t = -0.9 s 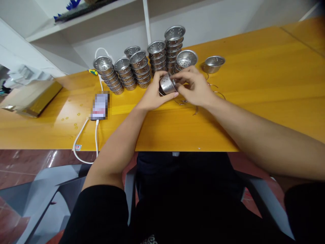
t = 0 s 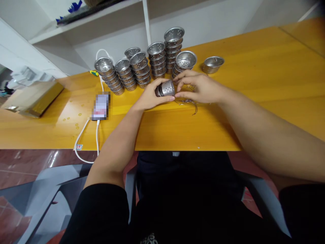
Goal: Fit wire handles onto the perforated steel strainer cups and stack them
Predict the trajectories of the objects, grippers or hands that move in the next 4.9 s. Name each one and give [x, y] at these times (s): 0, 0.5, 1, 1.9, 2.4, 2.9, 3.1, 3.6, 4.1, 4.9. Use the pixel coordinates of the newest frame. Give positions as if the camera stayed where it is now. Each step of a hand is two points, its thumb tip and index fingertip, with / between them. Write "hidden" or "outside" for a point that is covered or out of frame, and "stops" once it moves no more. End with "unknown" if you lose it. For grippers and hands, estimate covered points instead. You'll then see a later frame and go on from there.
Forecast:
perforated steel strainer cup: [169, 88] [169, 87] [162, 78] [190, 52] stops
perforated steel strainer cup: [159, 90] [160, 90] [160, 89] [162, 90] [164, 88] [164, 90] [164, 90] [167, 90] [165, 90] [152, 80]
left hand: [175, 101]/[171, 83] [175, 97]/[171, 87] [166, 84]/[161, 77] [172, 89]/[165, 70] [172, 102]/[164, 74] [175, 101]/[166, 83] [177, 102]/[168, 85] [176, 103]/[169, 85] [175, 103]/[167, 87] [162, 78]/[155, 79]
right hand: [175, 98]/[177, 96] [175, 92]/[176, 89] [176, 100]/[178, 94] [180, 70]/[177, 62] [178, 80]/[172, 66] [170, 102]/[170, 99] [171, 103]/[169, 99] [172, 98]/[175, 98] [170, 99]/[172, 98] [179, 102]/[177, 96]

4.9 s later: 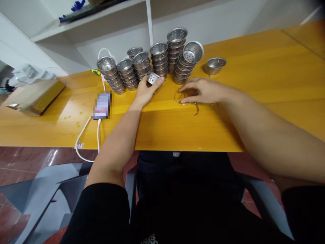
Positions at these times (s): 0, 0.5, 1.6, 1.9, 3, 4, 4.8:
perforated steel strainer cup: [193, 53] [198, 46] [200, 43] stops
perforated steel strainer cup: [154, 80] [161, 81] [168, 83] stops
perforated steel strainer cup: [215, 66] [215, 66] [216, 65] [249, 20] [172, 82] [169, 76] [168, 78]
stack of steel strainer cups: [183, 70] [188, 65] [189, 61] stops
left hand: [164, 77]/[157, 79] [168, 84]/[160, 77] [168, 89]/[163, 76] [174, 86]/[168, 72] [182, 94]/[180, 71] [170, 84]/[164, 69] [171, 88]/[164, 71]
right hand: [180, 102]/[178, 96] [184, 83]/[185, 76] [210, 72]/[212, 70] [227, 44]/[226, 42] [178, 87]/[179, 88] [177, 85]/[171, 76] [177, 86]/[176, 72]

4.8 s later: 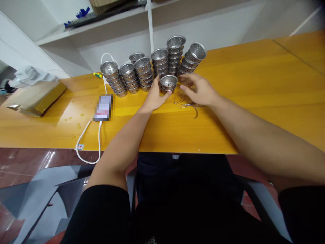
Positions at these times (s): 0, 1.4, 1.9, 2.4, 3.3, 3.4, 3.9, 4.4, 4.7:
perforated steel strainer cup: [168, 89] [173, 83] [176, 79] [178, 77] stops
perforated steel strainer cup: [169, 82] [173, 76] [177, 73] [179, 70] stops
stack of steel strainer cups: [114, 79] [114, 79] [114, 79] [114, 72] [119, 71] stops
perforated steel strainer cup: [127, 69] [127, 69] [128, 64] [128, 64] [128, 65] [128, 65] [129, 67] [128, 63] [135, 55]
perforated steel strainer cup: hidden hidden hidden hidden hidden hidden hidden [131, 71] [135, 62]
left hand: [171, 92]/[164, 76] [153, 93]/[146, 88] [148, 96]/[137, 88] [134, 87]/[131, 92] [136, 76]/[129, 68] [135, 75]/[129, 69] [133, 71]/[129, 73] [129, 70]/[125, 70] [135, 67]/[131, 65]
right hand: [177, 90]/[176, 77] [168, 103]/[165, 88] [171, 100]/[169, 84] [173, 99]/[171, 90] [177, 102]/[172, 93] [174, 100]/[170, 88] [176, 92]/[176, 81] [178, 91]/[178, 82] [178, 88]/[177, 76]

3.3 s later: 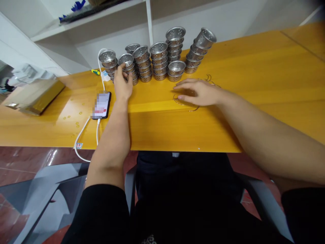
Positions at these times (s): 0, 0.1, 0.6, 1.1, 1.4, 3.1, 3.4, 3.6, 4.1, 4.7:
perforated steel strainer cup: [126, 60] [126, 60] [126, 63] [125, 58] [131, 49] [236, 65] stops
perforated steel strainer cup: hidden hidden hidden [128, 67] [132, 57] [161, 83] stops
left hand: [134, 72]/[127, 64] [133, 71]/[127, 65] [131, 67]/[127, 69] [126, 66]/[122, 66] [132, 62]/[128, 61] [167, 93]/[159, 74] [169, 94]/[161, 76] stops
right hand: [177, 99]/[171, 90] [174, 97]/[169, 84] [175, 89]/[176, 77] [177, 88]/[178, 78] [178, 84]/[177, 72] [224, 70]/[233, 67] unknown

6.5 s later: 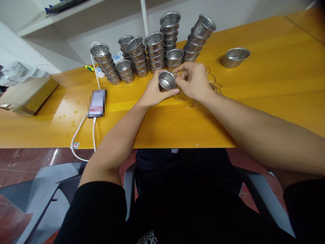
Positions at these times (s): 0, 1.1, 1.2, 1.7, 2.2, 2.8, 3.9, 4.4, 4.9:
perforated steel strainer cup: [235, 58] [235, 58] [235, 58] [235, 58] [235, 58] [235, 58] [235, 58] [233, 55] [231, 24]
perforated steel strainer cup: [167, 81] [165, 78] [164, 78] [165, 79] [166, 80] [164, 78] [161, 81] stops
curved wire handle: [173, 75] [171, 80] [170, 80] [168, 83] [168, 83] [166, 81] hidden hidden hidden
left hand: [177, 94]/[168, 73] [173, 91]/[167, 68] [172, 91]/[167, 68] [173, 92]/[168, 73] [173, 92]/[169, 74] [171, 89]/[164, 69] [166, 91]/[158, 73] [165, 92]/[154, 70] [167, 87]/[159, 67]
right hand: [166, 77]/[172, 77] [167, 88]/[172, 81] [166, 88]/[172, 82] [166, 87]/[172, 83] [169, 90]/[172, 85] [168, 82]/[166, 77] [188, 70]/[185, 71] [222, 62]/[234, 56] [215, 45]/[223, 33]

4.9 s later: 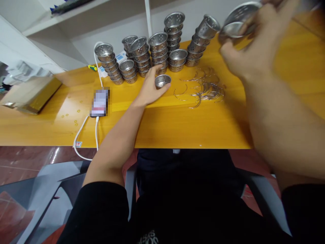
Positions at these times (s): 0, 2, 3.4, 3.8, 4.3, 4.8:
perforated steel strainer cup: [240, 23] [161, 72] [162, 73] [170, 76] [172, 78] [172, 79]
perforated steel strainer cup: [163, 82] [161, 82] [161, 83] [167, 86] stops
curved wire handle: hidden [208, 77] [184, 66] [177, 71] [179, 72] [180, 73]
left hand: [170, 87]/[163, 67] [169, 84]/[157, 63] [169, 84]/[161, 62] [177, 91]/[169, 68] [180, 94]/[173, 67] [180, 91]/[173, 69]
right hand: [220, 45]/[228, 33] [214, 78]/[211, 81] [182, 65]/[183, 69] [173, 74]/[173, 74] [171, 73]/[172, 70] [172, 73]/[173, 71]

